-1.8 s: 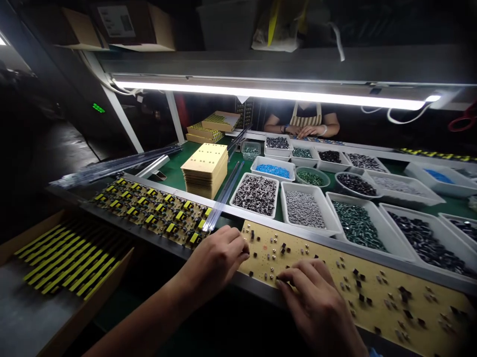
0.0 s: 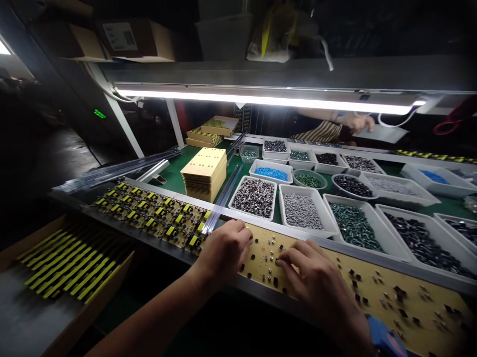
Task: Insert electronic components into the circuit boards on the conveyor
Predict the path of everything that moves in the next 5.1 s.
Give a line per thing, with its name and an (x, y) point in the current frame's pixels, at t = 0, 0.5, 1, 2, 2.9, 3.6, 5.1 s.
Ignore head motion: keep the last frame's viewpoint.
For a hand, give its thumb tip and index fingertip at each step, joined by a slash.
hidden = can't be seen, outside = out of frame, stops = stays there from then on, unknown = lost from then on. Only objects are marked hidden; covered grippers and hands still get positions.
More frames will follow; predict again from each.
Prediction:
left hand: (249, 236)/(249, 244) (248, 238)/(248, 245) (245, 241)/(247, 247) (248, 233)/(250, 237) (247, 232)/(250, 235) (250, 232)/(255, 233) (308, 270)/(312, 275)
right hand: (284, 256)/(282, 264) (283, 243)/(282, 250) (283, 242)/(282, 251) (320, 276)/(319, 281) (332, 304)/(318, 298) (386, 313)/(379, 303) (376, 298)/(369, 293)

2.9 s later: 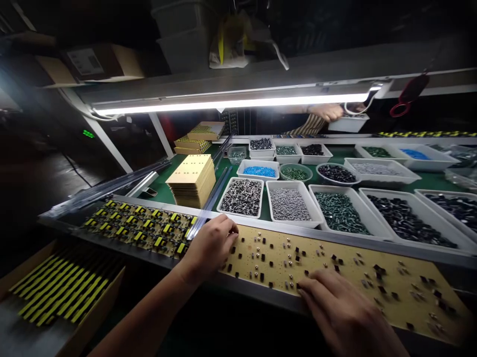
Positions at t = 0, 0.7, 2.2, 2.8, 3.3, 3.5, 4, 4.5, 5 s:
left hand: (234, 232)/(236, 235) (236, 232)/(241, 233) (293, 261)/(297, 266) (293, 263)/(297, 269) (296, 249)/(298, 253) (295, 248)/(296, 253) (293, 243)/(292, 248) (292, 245)/(293, 251) (321, 263)/(327, 268)
right hand: (312, 291)/(302, 287) (365, 293)/(360, 284) (355, 279)/(348, 275) (344, 273)/(339, 277) (343, 273)/(340, 279) (343, 273)/(338, 278) (341, 257)/(341, 265) (337, 251)/(334, 257) (460, 295)/(447, 287)

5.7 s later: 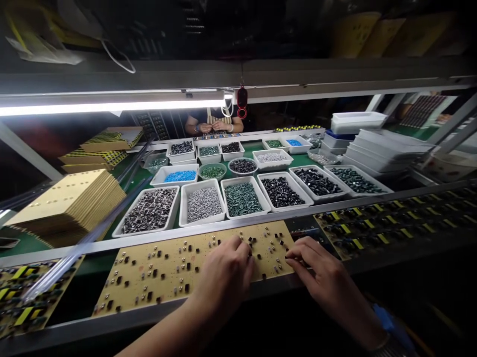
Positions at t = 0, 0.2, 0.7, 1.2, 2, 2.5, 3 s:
left hand: (248, 256)/(249, 260) (247, 256)/(249, 263) (248, 272)/(252, 282) (247, 268)/(249, 279) (245, 248)/(247, 253) (245, 252)/(247, 257) (246, 252)/(248, 259)
right hand: (291, 257)/(287, 261) (292, 263)/(287, 266) (291, 260)/(286, 264) (285, 242)/(285, 248) (282, 232)/(279, 236) (280, 233)/(279, 238) (276, 229)/(274, 234)

